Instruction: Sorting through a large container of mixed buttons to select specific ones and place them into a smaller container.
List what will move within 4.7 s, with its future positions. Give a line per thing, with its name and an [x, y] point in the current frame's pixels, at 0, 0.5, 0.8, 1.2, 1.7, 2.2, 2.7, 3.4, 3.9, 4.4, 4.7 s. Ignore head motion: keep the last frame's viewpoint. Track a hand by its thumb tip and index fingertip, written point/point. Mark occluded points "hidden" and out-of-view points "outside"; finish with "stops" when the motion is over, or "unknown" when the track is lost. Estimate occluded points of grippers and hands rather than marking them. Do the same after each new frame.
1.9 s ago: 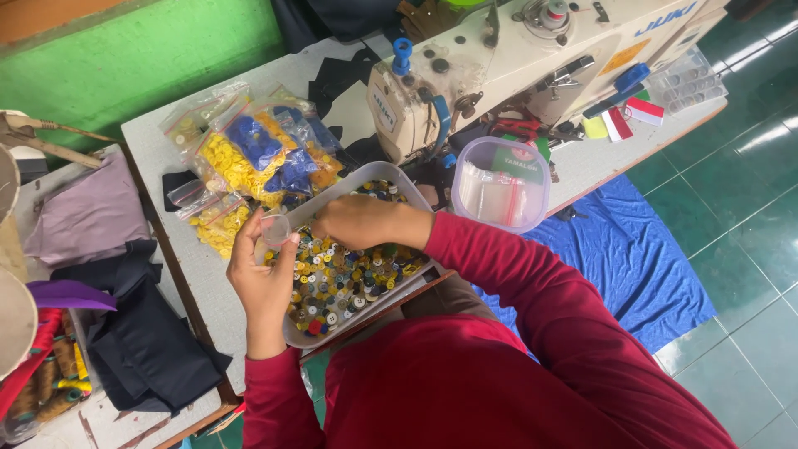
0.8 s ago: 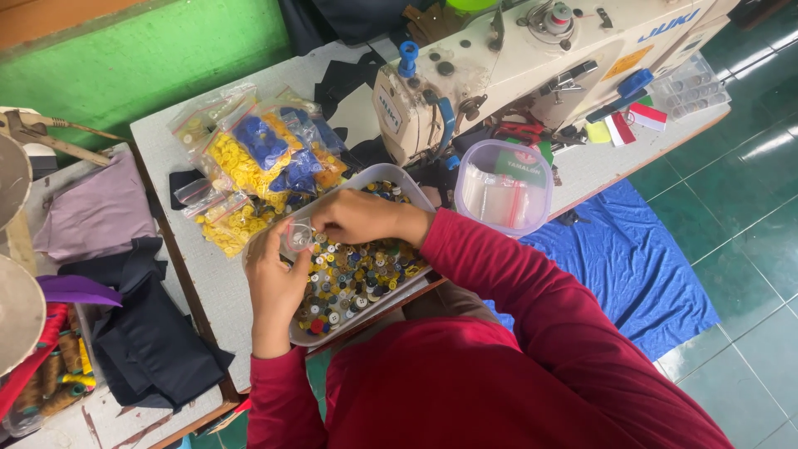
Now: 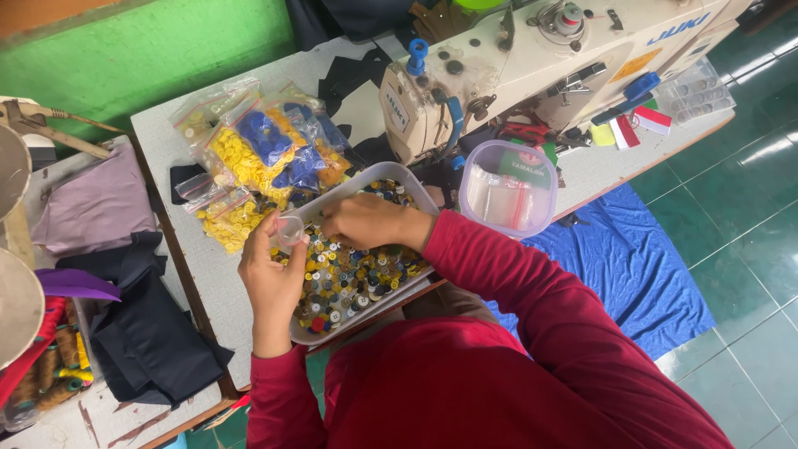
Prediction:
small clear plastic bag: [287, 237] [289, 236] [289, 238] [291, 247] [270, 243] [277, 242] [294, 241] [273, 241] stops
left hand: [303, 239]/[277, 213] [306, 240]/[280, 212] [303, 248]/[281, 216] [308, 246]/[286, 221] [288, 241]/[255, 220] [293, 242]/[265, 219] [307, 246]/[285, 219] [290, 239]/[260, 220] stops
right hand: [339, 234]/[330, 237] [336, 236]/[334, 240] [336, 234]/[333, 239] [298, 234]/[285, 236] [316, 263]/[306, 253] [316, 250]/[321, 250] [305, 221]/[300, 223] [319, 243]/[307, 247] [322, 236]/[321, 239] [317, 243]/[315, 253] [320, 240]/[320, 249]

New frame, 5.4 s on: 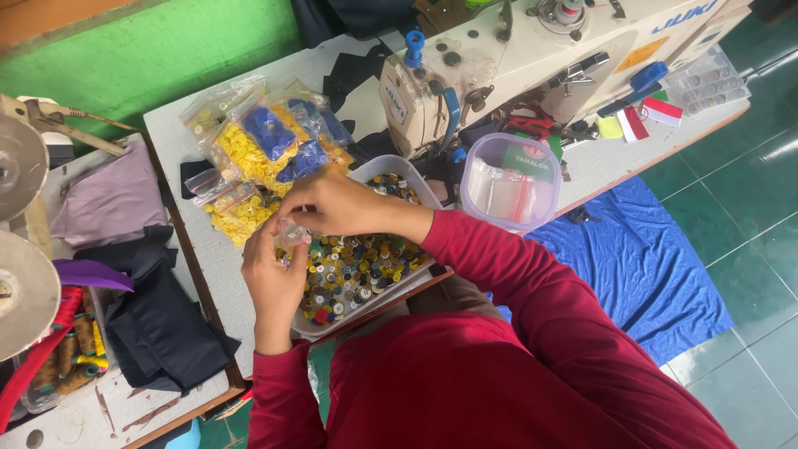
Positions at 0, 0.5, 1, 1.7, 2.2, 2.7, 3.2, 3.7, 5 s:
small clear plastic bag: [291, 237] [285, 234] [285, 234] [287, 234] [290, 231] [288, 240] [289, 229] [280, 236] [273, 236]
left hand: [302, 237]/[280, 213] [300, 236]/[273, 213] [300, 236]/[273, 214] [298, 237]/[272, 213] [300, 238]/[277, 213] [307, 236]/[286, 213] [308, 232]/[275, 212] [303, 232]/[269, 212] [292, 229]/[259, 213]
right hand: [289, 215]/[277, 219] [334, 233]/[329, 239] [340, 233]/[342, 236] [327, 234]/[320, 237] [316, 214]/[313, 220] [296, 246]/[302, 246] [311, 206]/[306, 215] [330, 251]/[319, 260] [326, 242]/[316, 248]

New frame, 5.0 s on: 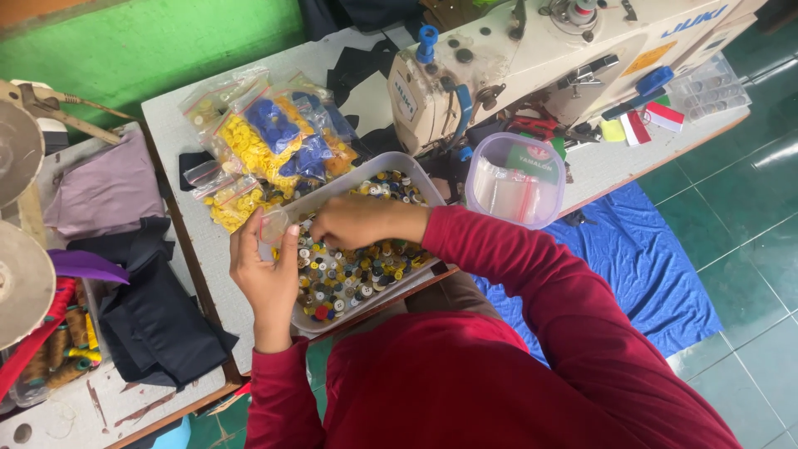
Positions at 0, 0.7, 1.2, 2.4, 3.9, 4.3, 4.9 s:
small clear plastic bag: [273, 232] [278, 230] [278, 230] [289, 226] [295, 232] [293, 231] [300, 232]
left hand: [292, 225]/[259, 208] [300, 227]/[265, 209] [301, 226]/[267, 208] [306, 229]/[275, 209] [316, 231]/[286, 209] [315, 232]/[285, 210] [324, 236]/[293, 213]
right hand: [326, 238]/[316, 245] [327, 242]/[328, 247] [329, 232]/[326, 230] [306, 218]/[304, 217] [322, 198]/[316, 202] [367, 208]/[366, 207] [308, 219]/[308, 220]

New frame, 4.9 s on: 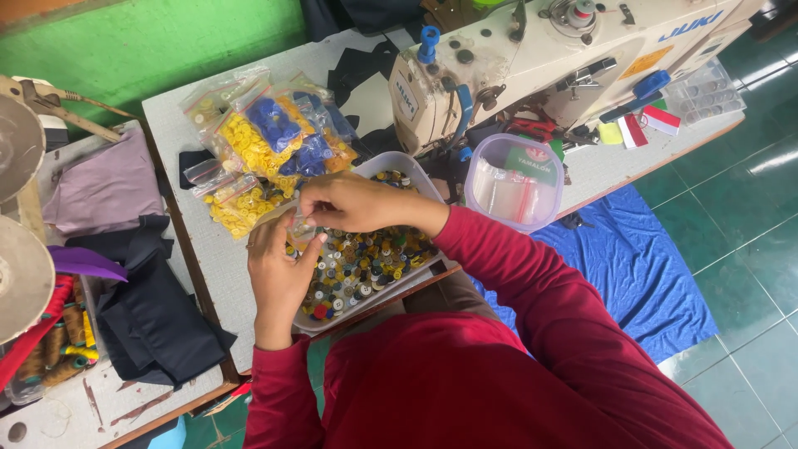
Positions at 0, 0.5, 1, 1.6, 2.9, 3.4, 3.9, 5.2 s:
small clear plastic bag: [301, 231] [294, 231] [296, 229] [278, 229] [280, 229] [289, 234] [276, 229] [278, 229]
left hand: [324, 234]/[293, 211] [315, 230]/[284, 208] [318, 229]/[287, 206] [300, 225]/[267, 206] [303, 225]/[271, 206] [309, 226]/[283, 206] [293, 222]/[262, 207] [295, 223]/[267, 207]
right hand: [309, 217]/[309, 218] [351, 203]/[346, 213] [317, 205]/[315, 208] [331, 235]/[330, 233] [338, 240]/[329, 240] [283, 221]/[279, 221] [321, 306]/[312, 307] [327, 249]/[325, 254]

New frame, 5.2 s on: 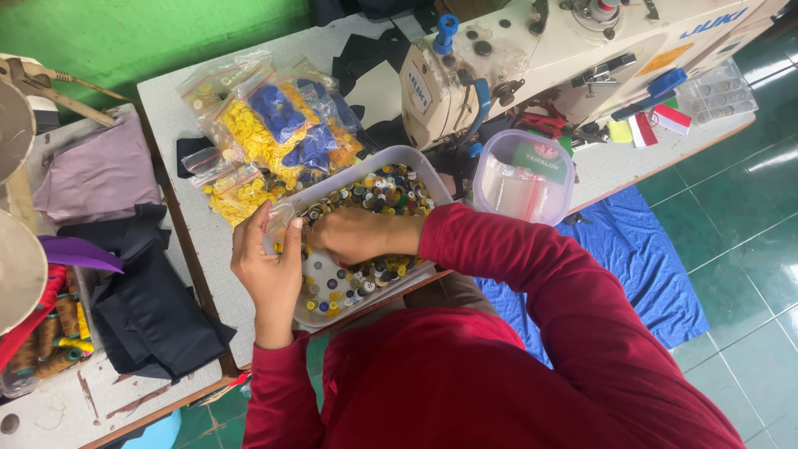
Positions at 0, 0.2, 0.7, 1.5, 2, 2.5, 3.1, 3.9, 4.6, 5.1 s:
left hand: [297, 218]/[268, 202] [296, 218]/[267, 201] [306, 222]/[280, 204] [294, 218]/[268, 203] [294, 217]/[267, 201] [294, 216]/[267, 201] [300, 218]/[273, 201] [301, 219]/[273, 201] [312, 222]/[285, 203] [298, 219]/[269, 202]
right hand: [328, 244]/[326, 250] [320, 234]/[311, 233] [315, 207]/[303, 210] [328, 313]/[324, 310] [331, 279]/[320, 281] [340, 225]/[339, 230] [341, 224]/[336, 234] [337, 243]/[340, 242] [301, 207]/[294, 205] [328, 254]/[326, 253]

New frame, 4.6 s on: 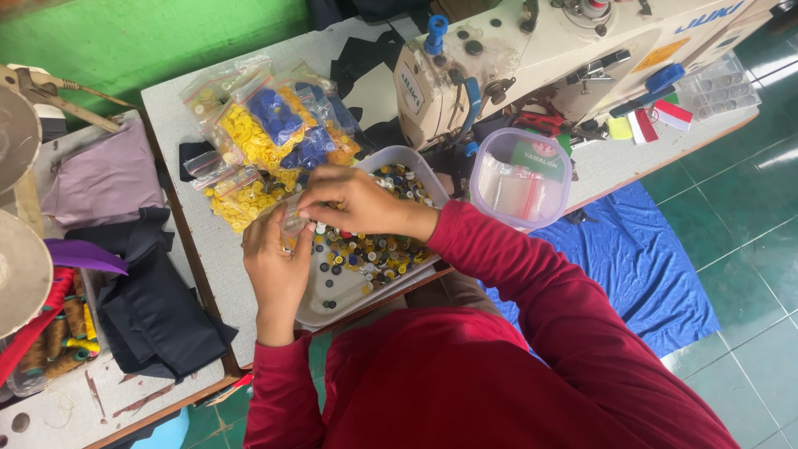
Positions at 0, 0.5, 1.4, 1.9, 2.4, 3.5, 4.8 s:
right hand: [300, 208]/[293, 205] [329, 254]/[327, 253] [333, 252]/[334, 258] [333, 257]/[339, 257] [334, 254]/[338, 255] [295, 209]/[300, 214] [349, 262]/[348, 268]

